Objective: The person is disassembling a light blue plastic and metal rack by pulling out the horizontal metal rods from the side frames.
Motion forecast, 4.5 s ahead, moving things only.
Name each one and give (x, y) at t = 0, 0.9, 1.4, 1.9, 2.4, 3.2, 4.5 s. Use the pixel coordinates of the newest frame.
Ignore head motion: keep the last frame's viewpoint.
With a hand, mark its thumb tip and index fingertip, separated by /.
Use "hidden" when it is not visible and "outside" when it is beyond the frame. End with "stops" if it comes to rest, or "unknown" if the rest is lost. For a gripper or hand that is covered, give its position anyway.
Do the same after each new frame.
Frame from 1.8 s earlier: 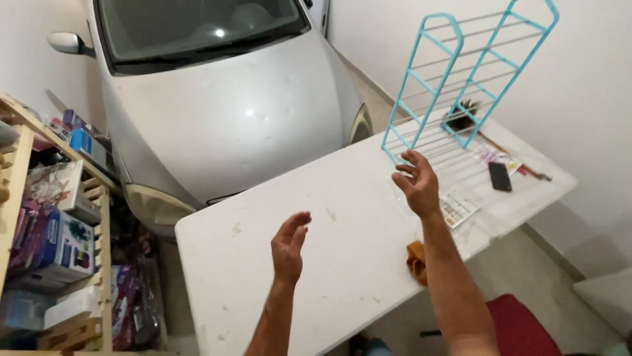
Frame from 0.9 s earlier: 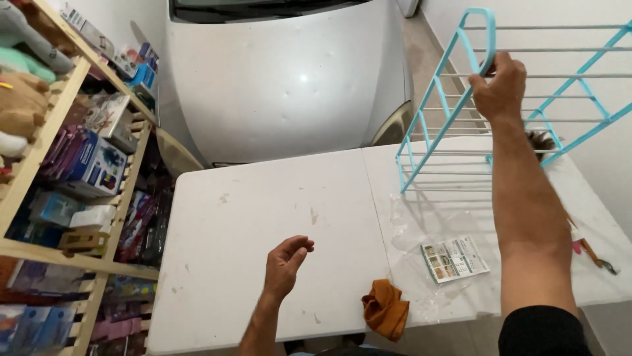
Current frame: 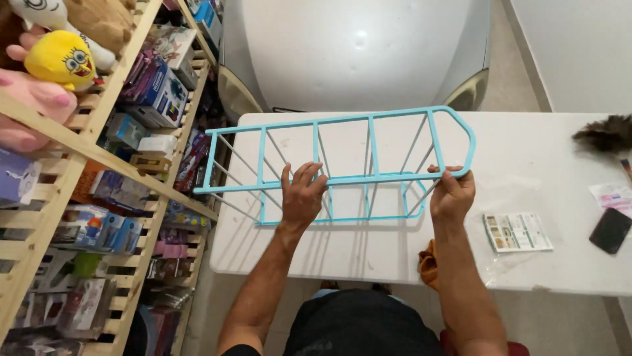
light blue plastic and metal rack: (336, 168) (346, 159) (349, 160) (343, 163) (345, 164) (355, 158) (387, 147)
left hand: (328, 184)/(325, 180) (432, 183)/(432, 179) (444, 154)/(424, 164) (446, 168)/(432, 182) (446, 176)/(432, 187) (426, 189)/(411, 200) (431, 184)/(411, 196)
right hand: (444, 170)/(454, 169) (441, 182)/(426, 192) (435, 153)/(422, 150) (429, 158)/(419, 165) (424, 166)/(416, 173) (421, 175)/(410, 185) (420, 175)/(413, 186)

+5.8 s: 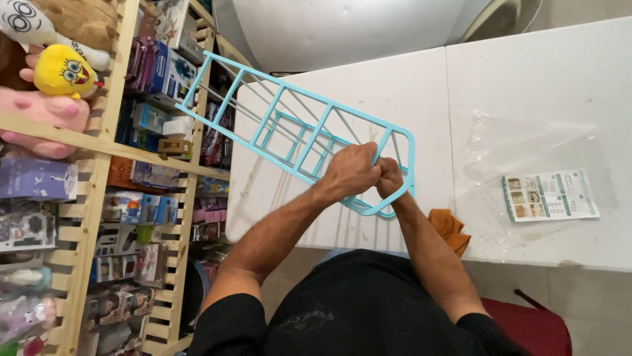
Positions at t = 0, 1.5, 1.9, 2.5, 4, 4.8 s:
light blue plastic and metal rack: (304, 138) (307, 141) (297, 140) (301, 139) (317, 140) (309, 151)
left hand: (376, 165)/(370, 167) (388, 148)/(381, 143) (382, 126)/(377, 120) (375, 168)/(373, 149) (364, 167)/(373, 138) (361, 181)/(355, 182)
right hand: (366, 163)/(373, 181) (383, 146)/(384, 158) (386, 139)/(406, 122) (370, 158)/(369, 165) (365, 162)/(363, 167) (360, 189)/(370, 195)

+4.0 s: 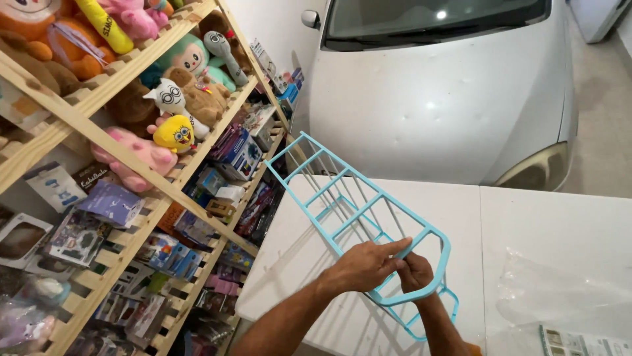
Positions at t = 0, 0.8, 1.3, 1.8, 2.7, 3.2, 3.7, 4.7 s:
light blue plastic and metal rack: (360, 227) (349, 236) (349, 244) (344, 251) (368, 208) (364, 207) (355, 206) (369, 198)
thin metal rod: hidden hidden hidden (321, 315) (305, 257) stops
left hand: (398, 259)/(410, 239) (391, 274)/(385, 274) (397, 287)/(387, 299) (409, 301)/(390, 307) unknown
right hand: (397, 260)/(393, 264) (386, 286)/(394, 295) unknown

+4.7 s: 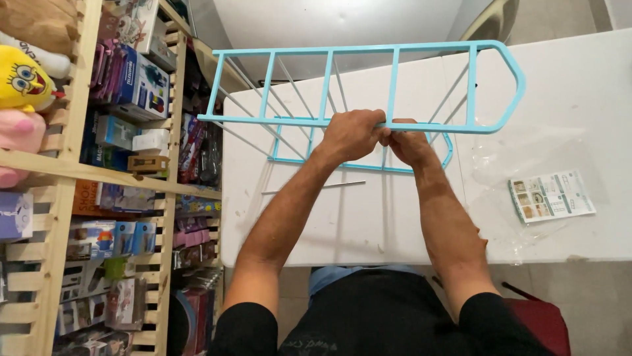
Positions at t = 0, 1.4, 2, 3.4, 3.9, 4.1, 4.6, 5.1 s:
light blue plastic and metal rack: (355, 107) (356, 113) (356, 112) (357, 97) (365, 93) (359, 98) (367, 96) (366, 93)
thin metal rod: hidden (389, 115) hidden hidden hidden hidden (389, 202) (348, 207)
left hand: (380, 129)/(382, 128) (385, 133)/(379, 133) (397, 87)/(385, 87) (378, 87)/(378, 79) (396, 65)/(378, 78) (397, 71)/(382, 79) (405, 81)/(402, 50) (359, 202)/(345, 198)
right hand: (391, 124)/(390, 140) (394, 89)/(384, 108) (386, 95)/(373, 109) (384, 93)/(392, 109) (392, 99)/(388, 103) (400, 149)/(396, 146) (392, 257)/(381, 242) (333, 253)/(324, 244)

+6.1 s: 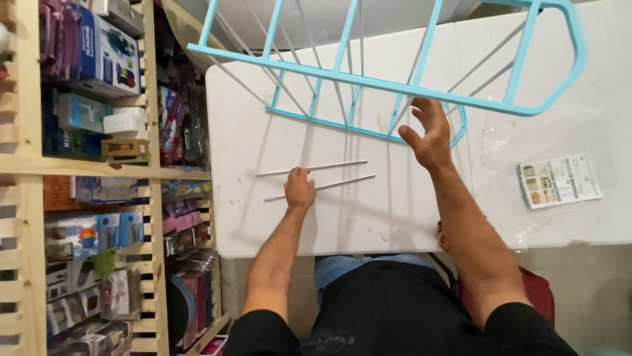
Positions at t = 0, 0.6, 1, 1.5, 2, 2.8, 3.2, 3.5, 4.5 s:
light blue plastic and metal rack: (380, 64) (378, 75) (373, 81) (375, 81) (385, 80) (370, 93) (370, 93) (368, 100) (407, 103)
thin metal rod: (484, 87) (484, 87) (484, 87) (471, 113) (460, 121) (453, 121) (463, 123) (473, 153) (315, 188)
left hand: (312, 182)/(309, 173) (410, 119)/(401, 97) (406, 127)/(387, 110) (408, 125)/(398, 91) (407, 125)/(413, 89) (421, 176)/(422, 159) (421, 179)/(422, 163) (425, 186)/(423, 162) (308, 185)/(315, 189)
right hand: (397, 128)/(416, 96) (403, 122)/(392, 125) (449, 146)/(454, 150) (450, 112)/(449, 114) (444, 117)/(448, 121) (427, 136)/(430, 141) (426, 137)/(430, 140) (431, 130)/(434, 130) (426, 149)/(431, 148)

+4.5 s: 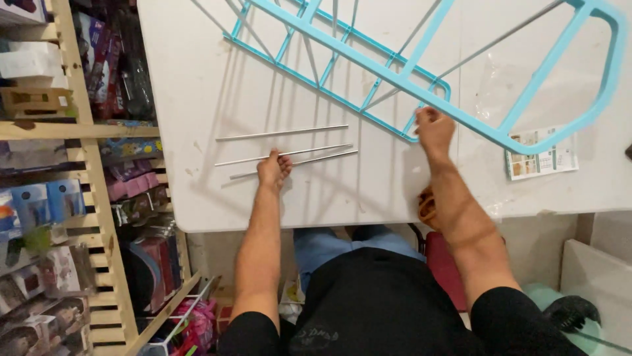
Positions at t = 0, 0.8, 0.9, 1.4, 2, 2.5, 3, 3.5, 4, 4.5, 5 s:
light blue plastic and metal rack: (395, 54) (368, 50) (366, 55) (367, 53) (382, 62) (382, 62) (382, 62) (376, 50) (377, 63) stops
thin metal rod: (294, 164) (294, 164) (294, 164) (294, 164) (294, 164) (289, 164) (288, 155) (285, 148) stops
thin metal rod: (499, 40) (506, 45) (502, 47) (510, 67) (384, 125) (365, 206) (287, 166) (289, 155) stops
thin metal rod: (383, 98) (383, 98) (383, 98) (383, 98) (383, 98) (383, 98) (383, 98) (380, 109) (384, 127) (381, 118) (352, 178)
left hand: (277, 150)/(285, 155) (424, 102)/(432, 84) (425, 102)/(433, 84) (424, 105)/(432, 88) (370, 174)/(365, 165) (296, 171)/(298, 162) (299, 163)/(299, 165) (360, 122)/(361, 111) (355, 123)/(360, 117) (335, 132)/(346, 131) (334, 179)/(336, 174)
right hand: (413, 112)/(418, 111) (457, 59)/(454, 65) (453, 60)/(449, 69) (448, 75)/(445, 74) (404, 154)/(411, 159) (405, 224)/(412, 225) (344, 152)/(348, 147) (357, 96)/(347, 106) (349, 114)/(354, 128) (395, 109)/(379, 122) (408, 151)/(392, 159)

